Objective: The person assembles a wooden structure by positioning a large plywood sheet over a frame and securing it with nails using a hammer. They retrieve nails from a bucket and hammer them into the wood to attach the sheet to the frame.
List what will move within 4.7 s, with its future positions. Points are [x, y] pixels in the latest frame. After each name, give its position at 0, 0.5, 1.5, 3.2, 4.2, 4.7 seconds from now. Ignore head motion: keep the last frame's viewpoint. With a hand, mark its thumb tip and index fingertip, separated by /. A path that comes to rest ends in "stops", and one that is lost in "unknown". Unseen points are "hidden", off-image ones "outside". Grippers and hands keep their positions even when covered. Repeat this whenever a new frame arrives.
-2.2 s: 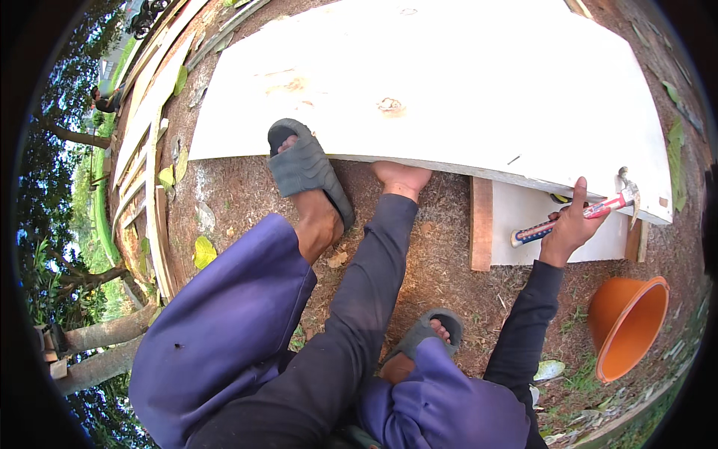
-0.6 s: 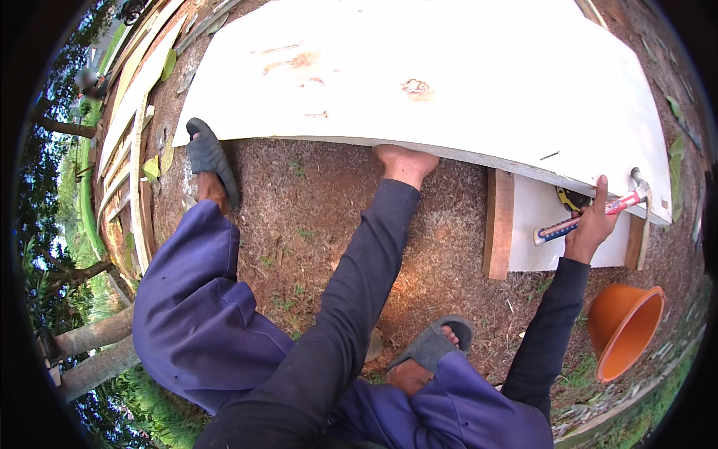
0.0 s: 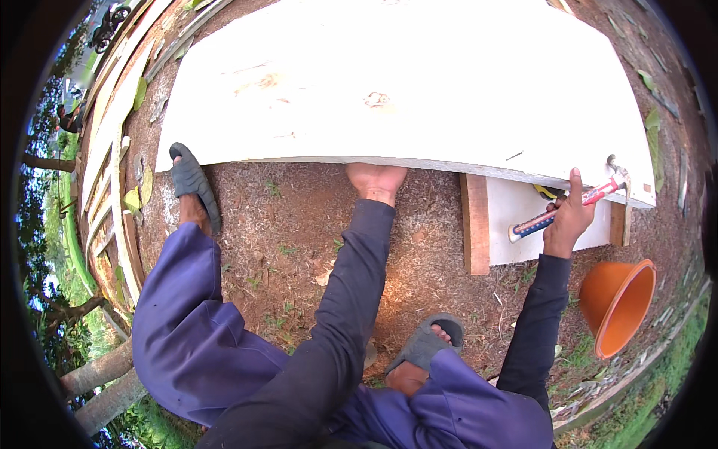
claw hammer with red and blue handle: [577, 204] [574, 205] [590, 242] [654, 191] [641, 193] [635, 190]
large pale plywood sheet with brown knots: [432, 79] [444, 82] [450, 84] [446, 98] [459, 101] [464, 98]
left hand: [345, 145]/[376, 123] [340, 148]/[365, 127] [270, 156]/[304, 135] [266, 164]/[309, 134] [271, 154]/[307, 131] [274, 159]/[310, 150]
right hand: [575, 171]/[579, 178] [574, 172]/[577, 182] [593, 218]/[592, 217] [650, 173]/[647, 177] [638, 173]/[639, 183] [633, 168]/[635, 176]

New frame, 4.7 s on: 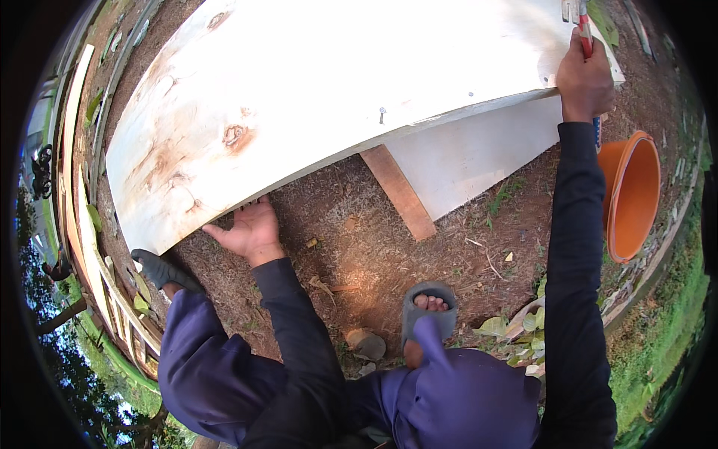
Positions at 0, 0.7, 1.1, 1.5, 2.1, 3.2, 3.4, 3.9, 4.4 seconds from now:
claw hammer with red and blue handle: [588, 56] [581, 58] [579, 62] [587, 80] [519, 23] [442, 174] stops
large pale plywood sheet with brown knots: [309, 67] [279, 60] [280, 44] [280, 45] [220, 75] [218, 78] [222, 80] [229, 86] [230, 98]
left hand: [199, 222]/[230, 189] [186, 219]/[211, 203] [179, 213]/[196, 180] [177, 223]/[192, 191] [171, 241]/[195, 219] [190, 186]/[180, 172] [211, 204]/[187, 176] [220, 204]/[187, 172] [224, 204]/[187, 173]
right hand: [572, 31]/[581, 40] [571, 39]/[576, 41] [571, 53]/[579, 47] [571, 69]/[578, 74] [498, 9]/[494, 11] [254, 181]/[255, 180] [253, 164]/[245, 158] [240, 186]/[216, 175] [262, 180]/[235, 168]

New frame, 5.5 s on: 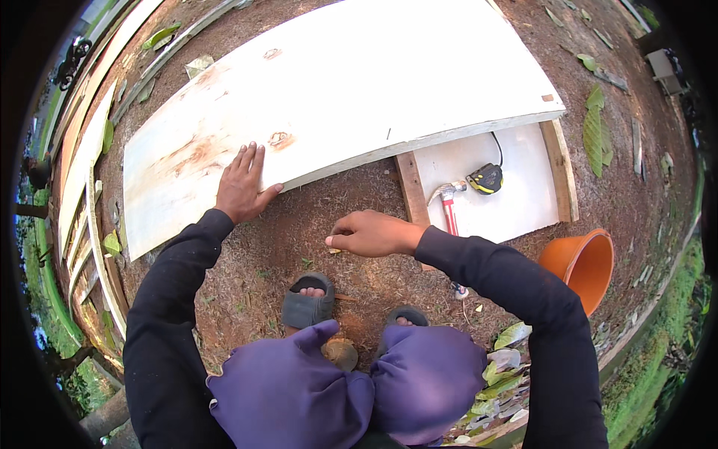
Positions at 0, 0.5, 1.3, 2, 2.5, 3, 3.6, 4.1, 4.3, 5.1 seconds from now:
claw hammer with red and blue handle: [451, 224] [451, 224] [451, 224] [451, 224] [451, 224] [451, 224] [451, 224] [455, 231] [467, 227] [445, 180]
left hand: [277, 186]/[257, 147] [285, 190]/[263, 149] [276, 193]/[254, 150] [274, 192]/[254, 149] [278, 197]/[257, 151] [282, 201]/[259, 147] [288, 209]/[268, 155] [277, 185]/[275, 155] [274, 185]/[277, 155] [267, 185]/[275, 155]
right hand: [326, 234]/[336, 240] [345, 171]/[310, 186] [289, 179]/[271, 167] [292, 184]/[277, 171] [294, 186]/[278, 174] [293, 189]/[277, 177] [384, 249]/[389, 247] [454, 256]/[465, 250] [468, 256]/[480, 247] [432, 219]/[440, 219]

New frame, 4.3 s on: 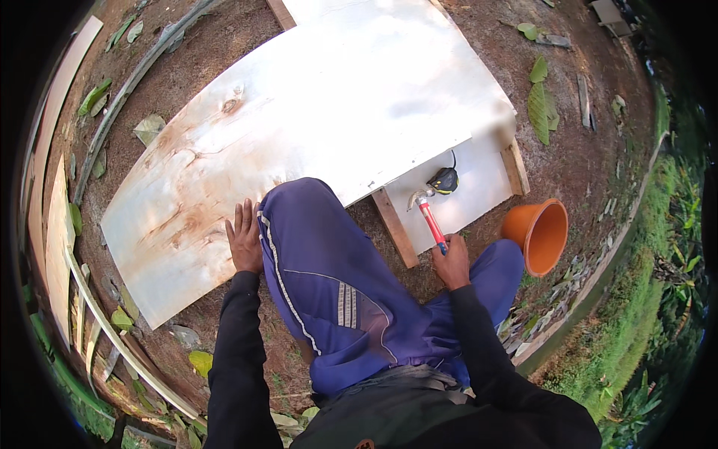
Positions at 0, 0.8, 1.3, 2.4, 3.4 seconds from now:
claw hammer with red and blue handle: [433, 227] [414, 221] [410, 216] [406, 216] [418, 220]
right hand: [438, 247]/[447, 237] [409, 246]/[413, 241] [412, 243]/[421, 237] [415, 238]/[422, 230] [412, 236]/[423, 234]

